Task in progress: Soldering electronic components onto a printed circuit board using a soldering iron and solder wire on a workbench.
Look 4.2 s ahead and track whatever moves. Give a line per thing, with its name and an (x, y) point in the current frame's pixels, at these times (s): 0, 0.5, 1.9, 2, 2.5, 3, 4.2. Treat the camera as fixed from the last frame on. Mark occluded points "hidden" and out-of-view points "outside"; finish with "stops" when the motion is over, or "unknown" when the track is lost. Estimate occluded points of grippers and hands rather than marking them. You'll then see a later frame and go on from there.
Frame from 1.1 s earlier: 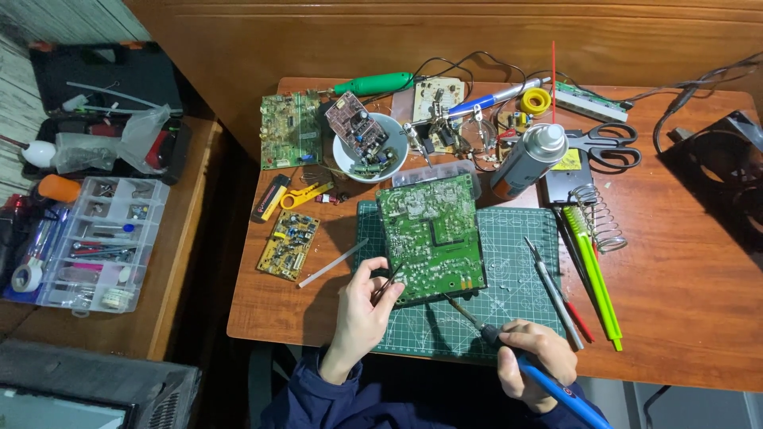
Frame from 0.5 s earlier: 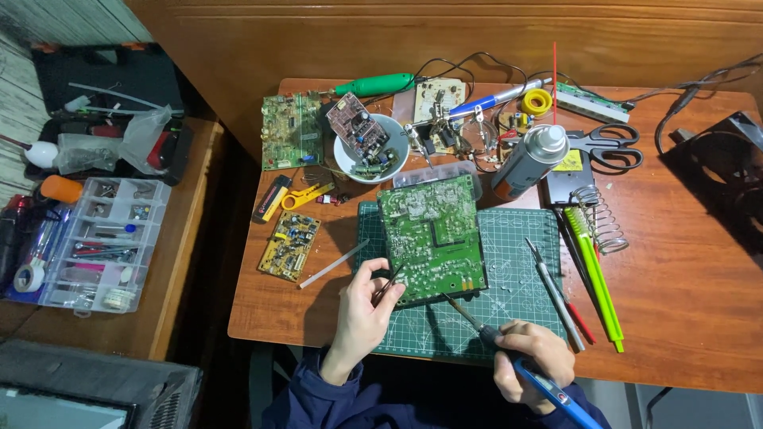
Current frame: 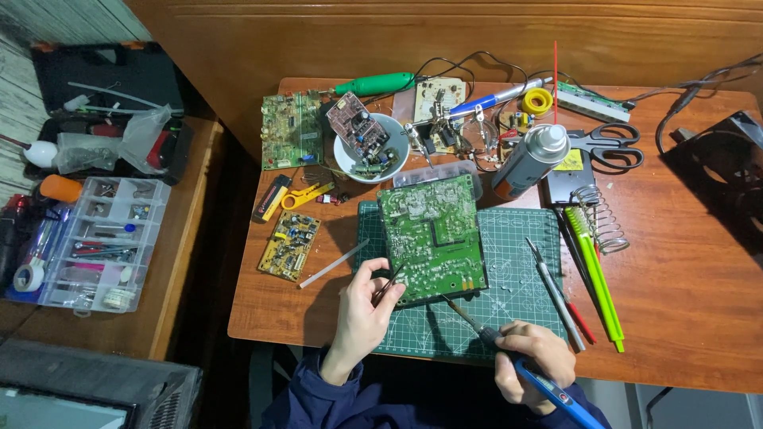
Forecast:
blue-handled soldering iron: (522, 363) (525, 363) (510, 361) stops

